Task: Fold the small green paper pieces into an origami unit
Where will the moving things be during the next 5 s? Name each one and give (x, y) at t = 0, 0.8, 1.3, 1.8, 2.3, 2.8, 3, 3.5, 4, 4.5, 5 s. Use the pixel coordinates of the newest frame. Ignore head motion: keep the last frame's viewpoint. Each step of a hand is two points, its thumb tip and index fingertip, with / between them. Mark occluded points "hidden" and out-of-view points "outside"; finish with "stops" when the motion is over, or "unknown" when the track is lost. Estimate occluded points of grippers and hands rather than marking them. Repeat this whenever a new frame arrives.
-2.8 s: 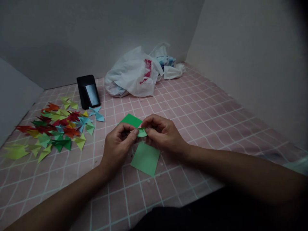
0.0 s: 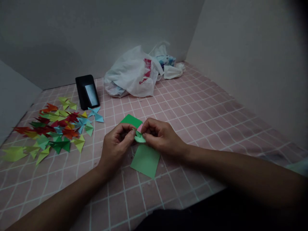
small light green folded paper: (140, 137) (141, 138) (140, 138) (140, 138) (141, 140) (140, 141) (141, 142) (140, 128) (139, 130) (140, 128) (141, 127)
left hand: (137, 131)/(136, 132) (139, 132)/(137, 133) (138, 132)/(136, 131) (139, 131)/(136, 133) (137, 133)/(135, 131) (138, 132)/(134, 130) (139, 132)/(135, 131) (141, 134)/(136, 127) (137, 133)/(133, 128) (143, 137)/(140, 134) (139, 135)/(137, 135)
right hand: (144, 137)/(144, 136) (145, 136)/(143, 134) (144, 138)/(143, 136) (145, 137)/(143, 136) (139, 132)/(141, 136) (138, 137)/(140, 139) (138, 137)/(142, 138) (141, 127)/(146, 128) (141, 133)/(145, 131) (141, 131)/(146, 130) (141, 128)/(144, 130)

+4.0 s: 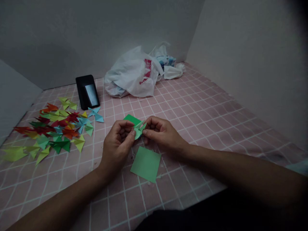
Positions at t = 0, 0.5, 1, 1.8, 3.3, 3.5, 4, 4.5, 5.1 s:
left hand: (137, 133)/(133, 128) (143, 137)/(140, 134) (139, 135)/(137, 135) (139, 133)/(137, 136) (137, 133)/(136, 136) (136, 132)/(135, 136) (136, 133)/(136, 138) (137, 133)/(139, 135) (137, 135)/(139, 139)

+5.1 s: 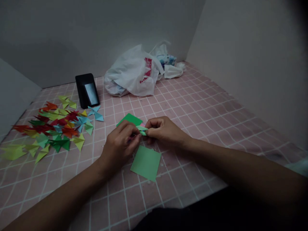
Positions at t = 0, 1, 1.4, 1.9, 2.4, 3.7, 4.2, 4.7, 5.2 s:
left hand: (137, 134)/(139, 138) (138, 133)/(138, 136) (139, 134)/(139, 139) (136, 134)/(136, 139) (138, 132)/(135, 134) (138, 129)/(135, 133) (134, 127)/(135, 132) (138, 131)/(136, 132) (136, 130)/(134, 133)
right hand: (143, 134)/(145, 135) (141, 133)/(143, 134) (145, 138)/(147, 139) (144, 138)/(147, 139) (142, 136)/(147, 136) (143, 137)/(147, 135) (143, 135)/(147, 134) (139, 135)/(144, 136) (138, 130)/(143, 136)

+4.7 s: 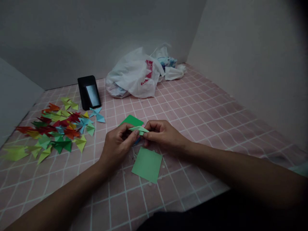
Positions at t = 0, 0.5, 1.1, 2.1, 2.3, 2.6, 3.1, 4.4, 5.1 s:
small light green folded paper: (140, 130) (140, 131) (140, 130) (140, 131) (141, 132) (141, 136) (141, 133) (143, 137) (144, 133)
left hand: (139, 132)/(138, 133) (137, 131)/(135, 135) (137, 131)/(136, 135) (139, 131)/(135, 135) (140, 133)/(135, 132) (141, 131)/(141, 136) (140, 131)/(139, 136) (145, 132)/(143, 141) (142, 133)/(138, 142)
right hand: (140, 137)/(145, 137) (140, 132)/(145, 137) (142, 134)/(147, 138) (143, 130)/(148, 134) (143, 129)/(148, 133) (143, 131)/(147, 135) (141, 132)/(147, 136) (141, 130)/(147, 135) (144, 125)/(150, 134)

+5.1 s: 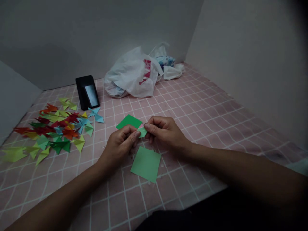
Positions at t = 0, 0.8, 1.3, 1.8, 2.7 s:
small light green folded paper: (142, 133) (141, 133) (137, 128) (138, 130) (139, 137)
left hand: (141, 132)/(136, 141) (139, 131)/(134, 142) (137, 129)/(132, 137) (140, 130)/(136, 137) (142, 131)/(139, 140)
right hand: (142, 125)/(148, 134) (141, 125)/(148, 136) (145, 115)/(150, 127) (138, 136)/(146, 138) (137, 130)/(144, 134)

